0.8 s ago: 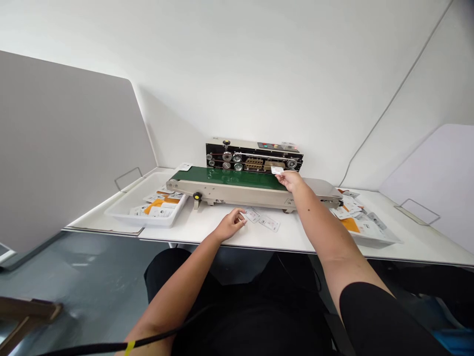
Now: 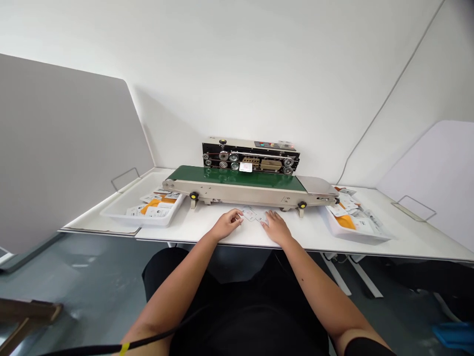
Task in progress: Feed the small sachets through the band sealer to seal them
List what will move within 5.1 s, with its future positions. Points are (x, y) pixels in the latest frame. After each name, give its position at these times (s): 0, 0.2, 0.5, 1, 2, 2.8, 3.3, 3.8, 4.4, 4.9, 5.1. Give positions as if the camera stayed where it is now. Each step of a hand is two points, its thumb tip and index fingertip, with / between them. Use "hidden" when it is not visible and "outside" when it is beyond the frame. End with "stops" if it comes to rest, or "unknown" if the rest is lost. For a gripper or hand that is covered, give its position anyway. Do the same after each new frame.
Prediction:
small white sachet: (266, 221) (266, 221) (262, 230) (253, 231) (283, 171) (260, 174) (243, 172) (240, 192) (236, 220) (258, 211) (300, 158)
left hand: (243, 220)/(242, 216) (243, 220)/(243, 216) (244, 221)/(244, 215) (247, 225)/(245, 223) (243, 222)/(243, 216) (243, 222)/(243, 217) (243, 221)/(243, 219) (243, 222)/(243, 220) (235, 212)/(235, 204) (243, 218)/(238, 216) (243, 217)/(239, 215)
right hand: (262, 222)/(264, 214) (263, 223)/(263, 214) (263, 226)/(261, 216) (257, 227)/(255, 224) (283, 175)/(284, 173) (268, 176)/(269, 171) (240, 181)/(243, 177) unknown

